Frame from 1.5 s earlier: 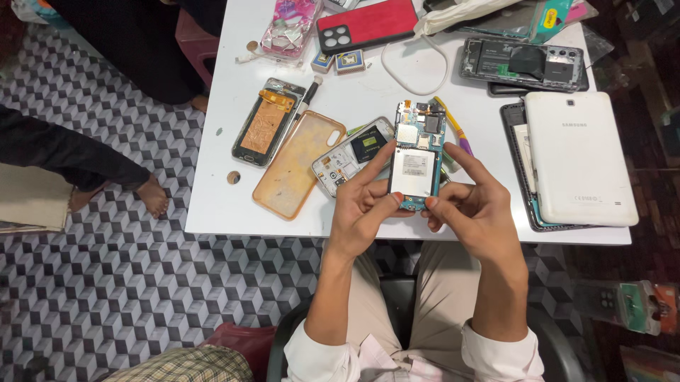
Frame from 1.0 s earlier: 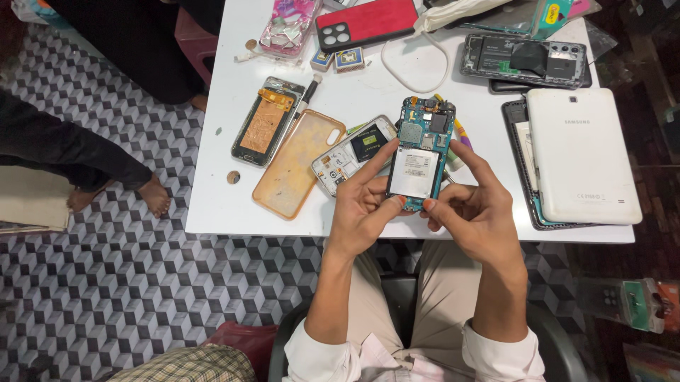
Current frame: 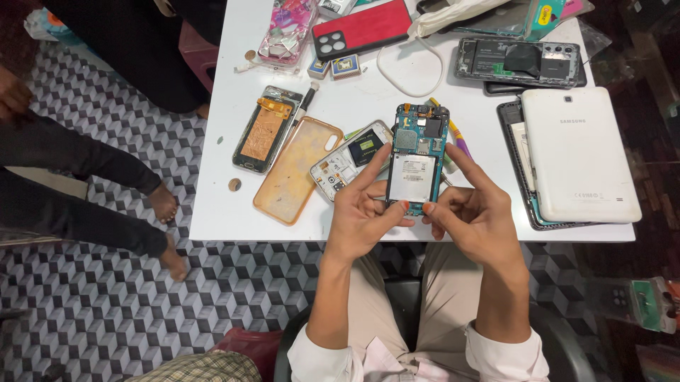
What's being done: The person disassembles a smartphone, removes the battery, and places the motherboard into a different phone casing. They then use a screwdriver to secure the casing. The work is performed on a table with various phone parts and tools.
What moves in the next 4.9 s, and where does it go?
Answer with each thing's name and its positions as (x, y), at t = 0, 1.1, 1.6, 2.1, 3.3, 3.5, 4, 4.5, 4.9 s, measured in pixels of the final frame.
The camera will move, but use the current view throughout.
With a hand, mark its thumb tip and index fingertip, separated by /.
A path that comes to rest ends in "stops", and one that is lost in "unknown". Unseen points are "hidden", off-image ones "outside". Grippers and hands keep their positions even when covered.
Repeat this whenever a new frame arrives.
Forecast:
right hand: (428, 209)/(447, 146) (428, 199)/(444, 144) (420, 202)/(443, 144) (425, 201)/(440, 144) (417, 202)/(440, 142) (418, 201)/(442, 141) (418, 199)/(440, 145) (429, 209)/(443, 144) (424, 209)/(429, 170)

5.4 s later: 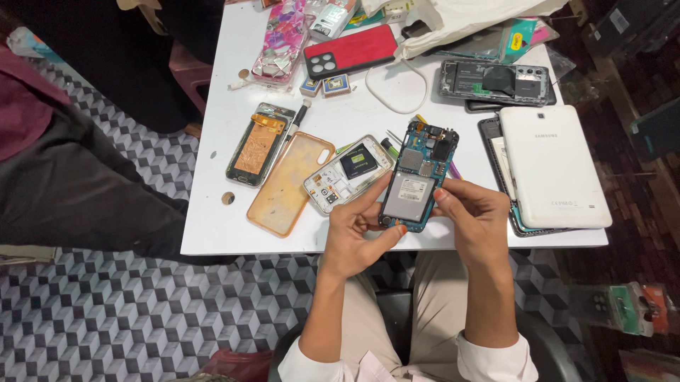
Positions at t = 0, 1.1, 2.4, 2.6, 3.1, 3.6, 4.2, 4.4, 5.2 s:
opened smartphone with exposed blue motherboard: (419, 175) (399, 217) (391, 212) (389, 212) (390, 212) (390, 208) (378, 201) (380, 200) (382, 184)
left hand: (399, 231)/(389, 172) (413, 216)/(403, 204) (398, 209)/(397, 191) (401, 212)/(396, 190) (405, 218)/(401, 192) (394, 201)/(392, 194) (376, 187)/(380, 180) (379, 189)/(382, 185) (395, 225)/(348, 160)
right hand: (439, 191)/(435, 180) (418, 213)/(410, 192) (412, 206)/(418, 195) (414, 204)/(421, 200) (418, 206)/(420, 198) (421, 202)/(415, 191) (424, 233)/(414, 192) (421, 232)/(414, 190) (422, 211)/(417, 185)

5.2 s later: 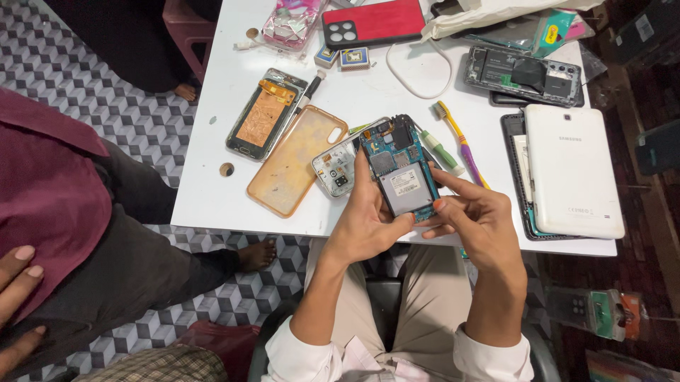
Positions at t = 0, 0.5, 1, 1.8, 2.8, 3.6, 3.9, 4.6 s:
opened smartphone with exposed blue motherboard: (398, 170) (418, 178) (419, 186) (404, 195) (413, 211) (420, 206) (427, 199) (434, 190)
left hand: (408, 214)/(365, 140) (414, 225)/(394, 145) (413, 230)/(408, 153) (407, 190)/(408, 179) (418, 197)/(410, 166) (422, 196)/(406, 164) (410, 189)/(398, 167) (422, 197)/(415, 169)
right hand: (438, 203)/(434, 175) (449, 183)/(437, 195) (449, 186)/(436, 204) (429, 199)/(429, 189) (433, 202)/(430, 186) (440, 204)/(440, 184) (456, 189)/(470, 176) (471, 187)/(492, 160)

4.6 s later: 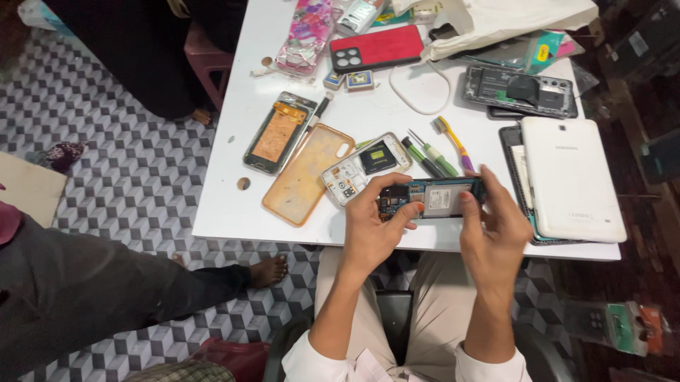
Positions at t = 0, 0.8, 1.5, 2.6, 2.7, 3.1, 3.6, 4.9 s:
opened smartphone with exposed blue motherboard: (429, 198) (424, 196) (422, 199) (425, 206) (425, 207) (426, 212) (417, 213) (412, 212)
left hand: (418, 205)/(411, 179) (411, 204)/(396, 184) (413, 202)/(406, 177) (419, 206)/(412, 193) (417, 205)/(412, 194) (419, 207)/(410, 195) (413, 200)/(407, 197) (410, 196)/(405, 188)
right hand: (464, 194)/(482, 168) (475, 191)/(481, 183) (469, 192)/(479, 177) (436, 190)/(456, 183) (434, 193)/(455, 186) (432, 196)/(449, 195) (467, 196)/(453, 174) (449, 213)/(444, 182)

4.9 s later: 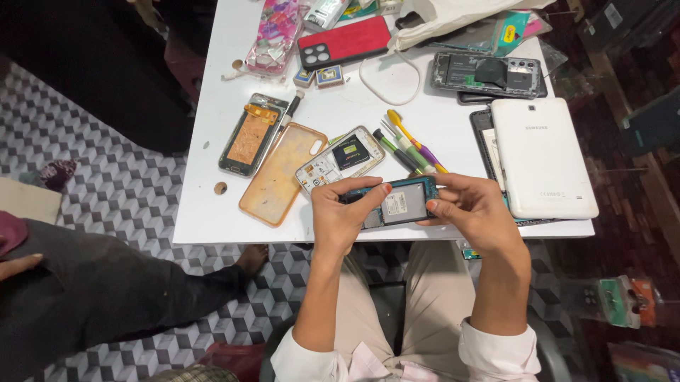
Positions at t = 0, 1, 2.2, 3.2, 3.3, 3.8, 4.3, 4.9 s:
opened smartphone with exposed blue motherboard: (391, 204) (388, 201) (406, 177) (399, 143) (402, 145) (400, 155) (400, 151) (423, 134)
white phone mid-frame casing: (339, 163) (339, 163) (339, 163) (361, 180) (357, 172) (373, 163) (357, 155) (411, 164)
left hand: (386, 189)/(382, 181) (387, 184)/(383, 179) (328, 212)/(288, 158) (315, 164)/(316, 181) (309, 160)/(318, 169) (326, 151)/(331, 159) (306, 133)/(318, 129) (346, 179)/(355, 175)
right hand: (428, 202)/(421, 172) (425, 197)/(418, 175) (440, 188)/(444, 159) (433, 168)/(440, 136) (434, 168)/(441, 137) (426, 172)/(434, 139) (429, 169)/(439, 138) (454, 163)/(468, 133)

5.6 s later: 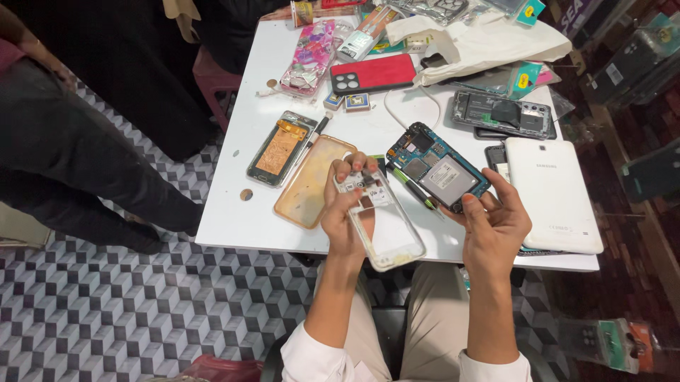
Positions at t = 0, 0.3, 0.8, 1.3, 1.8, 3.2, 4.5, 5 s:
opened smartphone with exposed blue motherboard: (438, 169) (438, 168) (439, 169) (438, 172) (440, 172) (439, 175) (411, 197) (402, 187)
white phone mid-frame casing: (380, 218) (377, 218) (380, 222) (381, 229) (382, 234) (382, 217) (385, 221) (388, 207)
left hand: (353, 195)/(346, 180) (357, 202)/(350, 178) (387, 199)/(355, 192) (388, 204)/(362, 198) (361, 221)/(361, 195) (359, 185)/(374, 178) (355, 181)/(375, 163) (366, 203)/(352, 152)
right hand: (467, 195)/(481, 170) (467, 196)/(481, 172) (467, 197)/(483, 173) (468, 198)/(485, 175) (469, 198)/(485, 175) (467, 201)/(483, 179) (445, 208)/(452, 185) (440, 212)/(440, 206)

